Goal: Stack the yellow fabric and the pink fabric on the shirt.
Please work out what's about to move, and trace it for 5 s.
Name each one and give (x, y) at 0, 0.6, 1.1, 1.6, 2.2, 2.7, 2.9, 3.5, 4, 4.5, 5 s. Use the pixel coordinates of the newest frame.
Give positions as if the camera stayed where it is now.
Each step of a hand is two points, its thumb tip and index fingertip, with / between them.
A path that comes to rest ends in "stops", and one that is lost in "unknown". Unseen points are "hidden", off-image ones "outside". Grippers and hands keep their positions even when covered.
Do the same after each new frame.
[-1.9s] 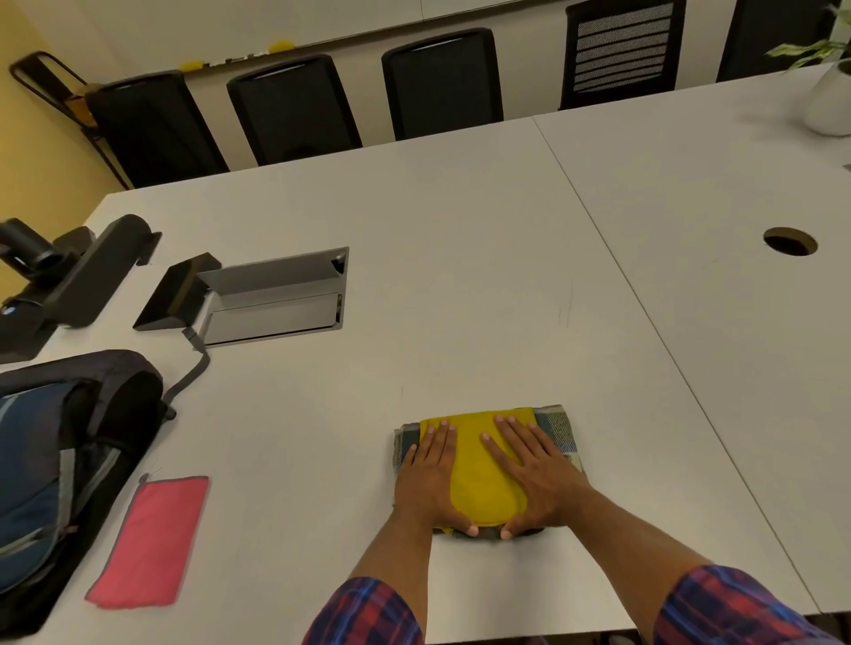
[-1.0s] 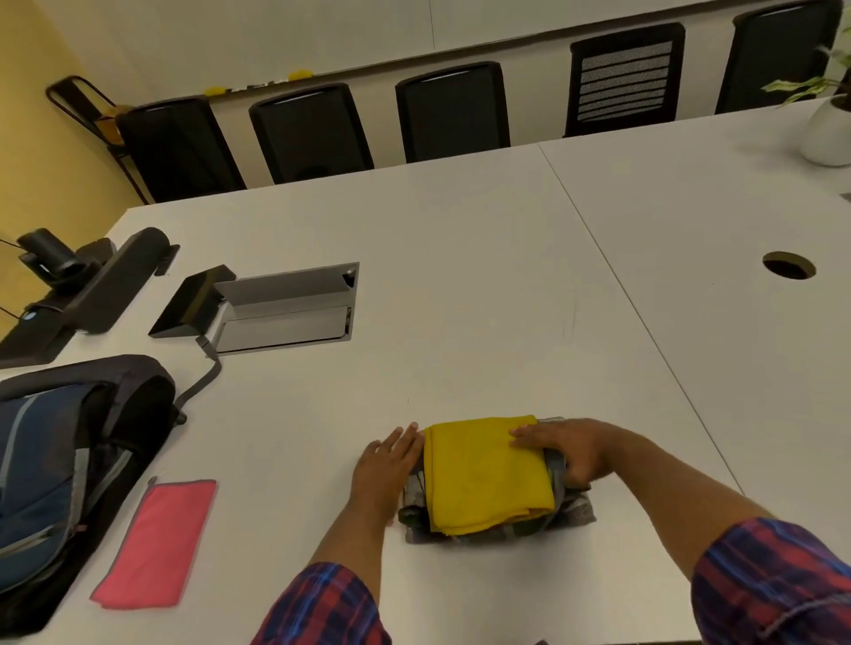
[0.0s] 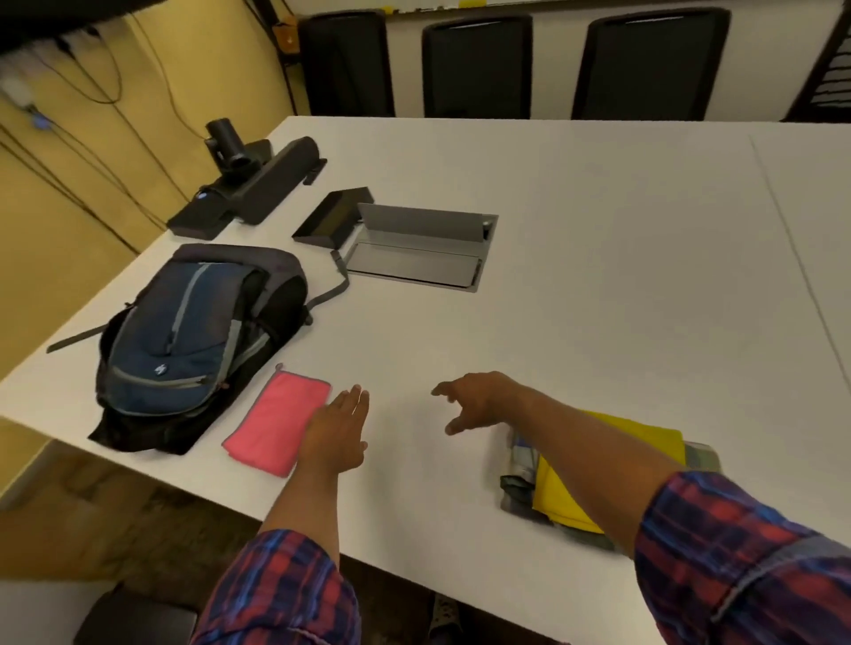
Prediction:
pink cloth with grey trim: (277, 420) (279, 413) (291, 428) (364, 445) (546, 429) (621, 450) (624, 462) (631, 472) stops
left hand: (367, 438)/(363, 387) (299, 459)/(280, 444) (316, 450)/(317, 454) (341, 417)/(325, 401) (517, 403)/(512, 400) (578, 405)/(573, 417) (574, 442)/(563, 422) (580, 441)/(580, 391) (635, 509)/(578, 439) (641, 519)/(585, 435) (631, 537)/(593, 435)
right hand: (445, 430)/(436, 389) (312, 431)/(325, 399) (307, 440)/(319, 438) (353, 416)/(356, 412) (559, 387)/(547, 375) (674, 445)/(680, 456) (668, 466)/(673, 466) (673, 465)/(705, 442) (661, 481)/(647, 430) (647, 530)/(645, 434) (667, 468)/(684, 454)

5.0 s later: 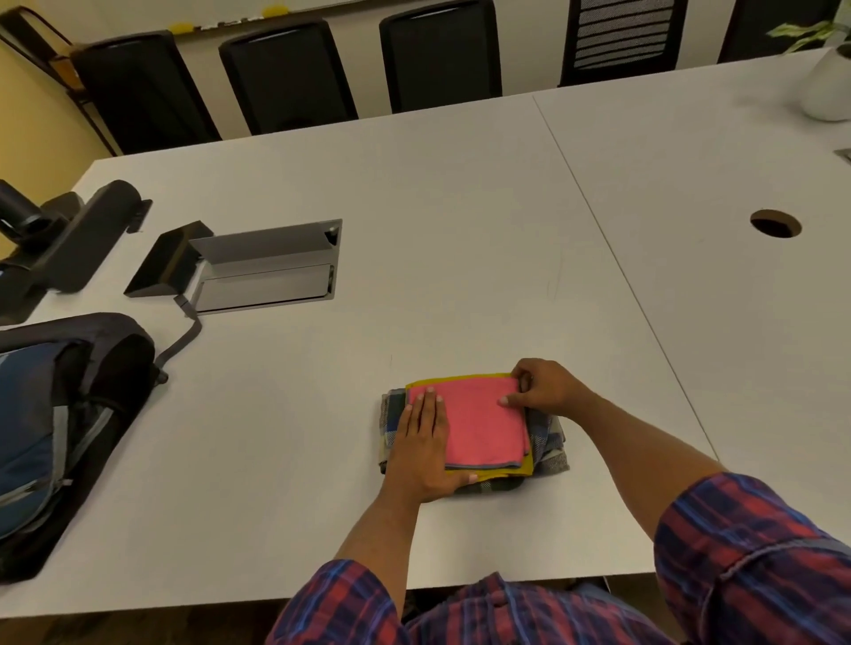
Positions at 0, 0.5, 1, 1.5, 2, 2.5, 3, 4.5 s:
pink cloth with grey trim: (472, 422) (474, 412) (474, 413) (467, 409) stops
left hand: (481, 472)/(438, 398) (479, 455)/(457, 402) (460, 465)/(450, 400) (458, 459)/(438, 411) (435, 452)/(442, 409) (431, 465)/(440, 423) (445, 477)/(452, 433) (420, 447)/(397, 399)
right hand: (499, 403)/(513, 386) (492, 384)/(510, 373) (499, 410)/(523, 394) (493, 378)/(503, 387) (490, 380)/(486, 388) (498, 407)/(519, 386) (496, 414)/(510, 389) (428, 383)/(415, 357)

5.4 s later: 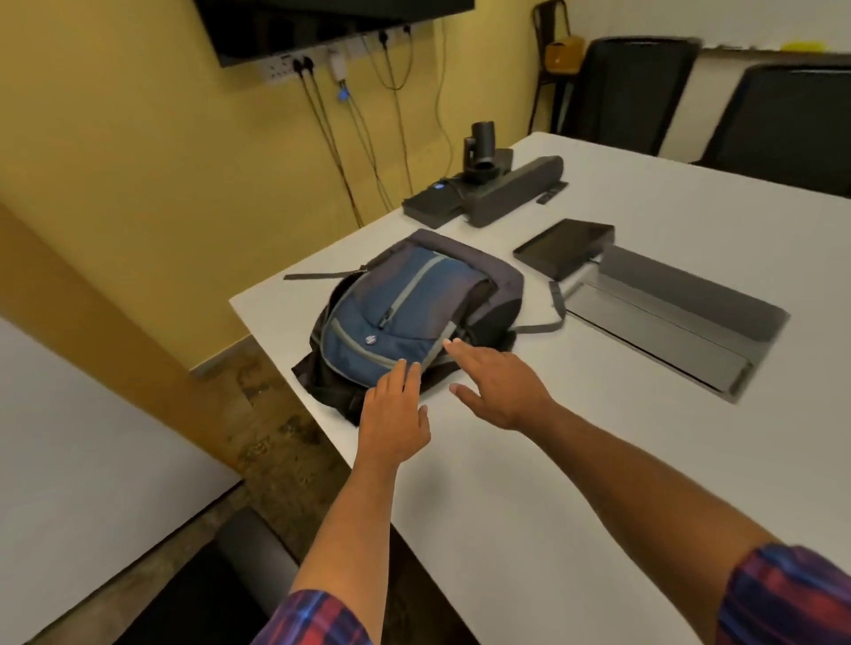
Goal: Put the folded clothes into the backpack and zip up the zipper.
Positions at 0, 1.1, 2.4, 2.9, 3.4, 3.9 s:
blue and grey backpack: (406, 314) (418, 318) (466, 354) (463, 354) (466, 354) (472, 360)
left hand: (426, 409)/(415, 364) (398, 443)/(389, 438) (561, 434)/(548, 419) (518, 427)/(523, 422) (530, 389)/(530, 390) (513, 304)/(504, 301)
right hand: (451, 384)/(449, 338) (416, 413)/(404, 379) (570, 441)/(596, 436) (588, 448)/(588, 448) (566, 475)/(549, 429) (577, 479)/(561, 469)

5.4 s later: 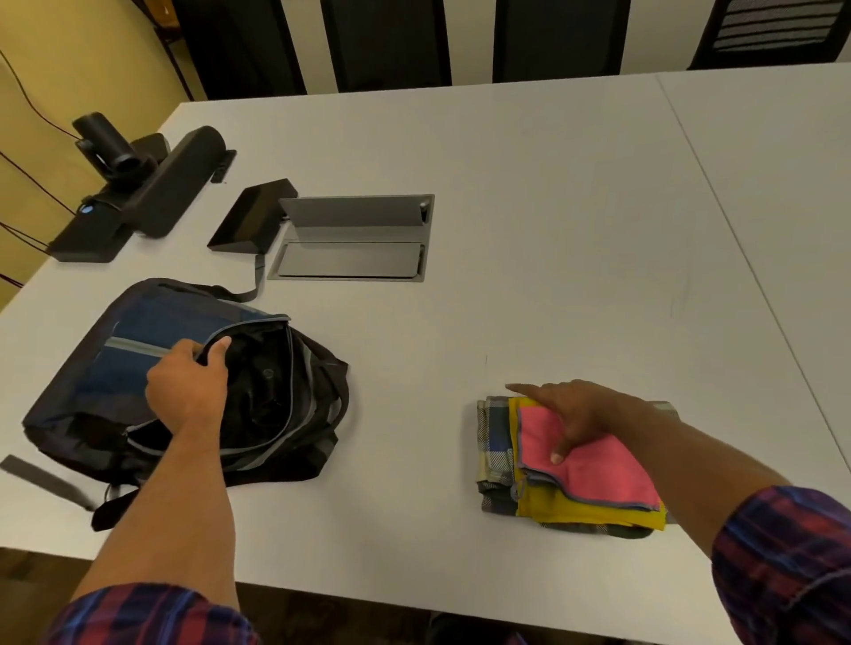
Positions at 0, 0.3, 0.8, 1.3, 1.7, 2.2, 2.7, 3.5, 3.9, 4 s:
pink cloth with grey trim: (589, 464) (595, 471) (600, 479) (600, 480) (580, 486) (556, 465) (556, 469) (554, 470) (548, 470) (544, 468)
folded yellow cloth: (572, 507) (575, 510) (581, 523) (584, 524) (564, 520) (535, 504) (537, 505) (534, 504) (530, 502) (526, 502)
folded plaid shirt: (497, 455) (498, 457) (498, 478) (499, 483) (496, 497) (468, 441) (467, 442) (462, 447) (458, 447) (455, 446)
left hand: (222, 337)/(204, 359) (227, 340)/(209, 362) (230, 345)/(210, 364) (232, 348)/(213, 367) (229, 349)/(212, 371) (235, 354)/(218, 376) (234, 355)/(216, 376) (230, 348)/(214, 372) (228, 344)/(212, 368) (226, 342)/(210, 367)
right hand: (554, 467)/(510, 384) (548, 461)/(511, 413) (546, 473)/(504, 439) (553, 460)/(485, 458) (502, 466)/(488, 460) (511, 444)/(492, 387) (530, 471)/(498, 403) (516, 457)/(486, 408) (520, 445)/(483, 427) (518, 441)/(485, 426)

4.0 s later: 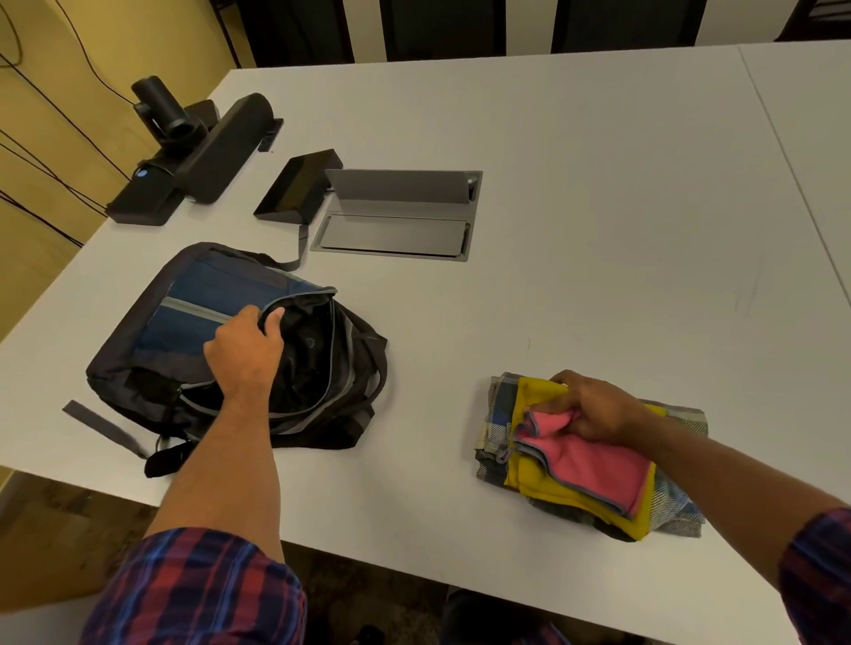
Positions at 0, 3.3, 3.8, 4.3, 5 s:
pink cloth with grey trim: (586, 460) (265, 323) hidden hidden hidden
folded yellow cloth: (565, 492) (251, 387) hidden hidden hidden
folded plaid shirt: (496, 430) (297, 389) hidden hidden hidden
blue and grey backpack: (230, 346) (162, 344) (177, 338) (214, 340) (212, 340)
left hand: (277, 307)/(260, 331) (209, 273)/(198, 286) (280, 327)/(258, 345) (281, 377)/(283, 326) (238, 351)/(250, 314)
right hand: (561, 430)/(529, 412) (303, 415)/(255, 372) unknown

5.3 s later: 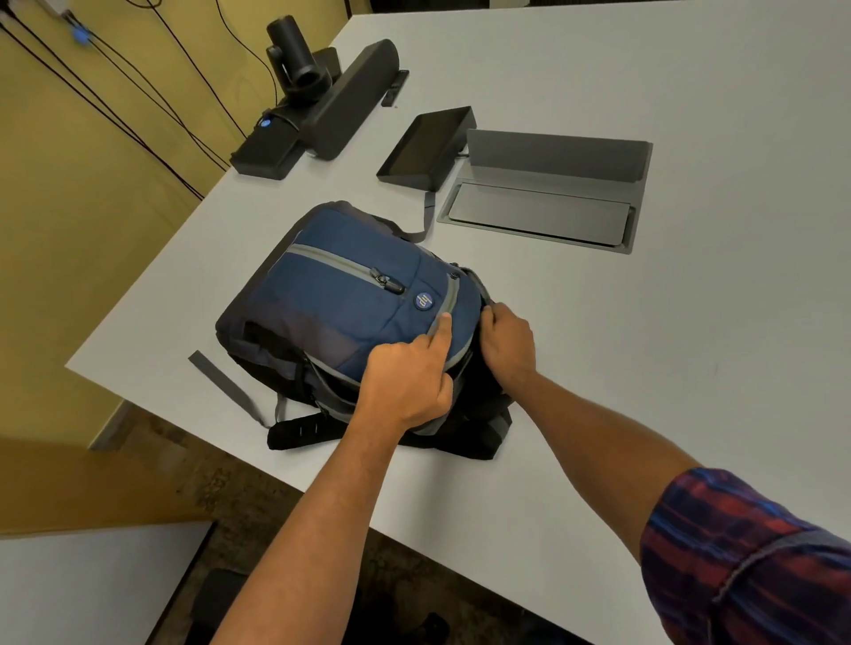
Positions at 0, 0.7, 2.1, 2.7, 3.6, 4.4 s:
blue and grey backpack: (356, 317) (360, 315) (360, 314) (360, 312) (370, 321) (376, 321)
left hand: (437, 367)/(438, 317) (464, 271)/(452, 286) (431, 253)/(437, 250) (427, 243)/(431, 243) (460, 369)/(458, 383) (399, 403)/(399, 407)
right hand: (490, 310)/(486, 328) (491, 269)/(490, 250) (484, 290)/(477, 277) (462, 427)/(456, 399) (482, 382)/(468, 391) (493, 317)/(493, 335)

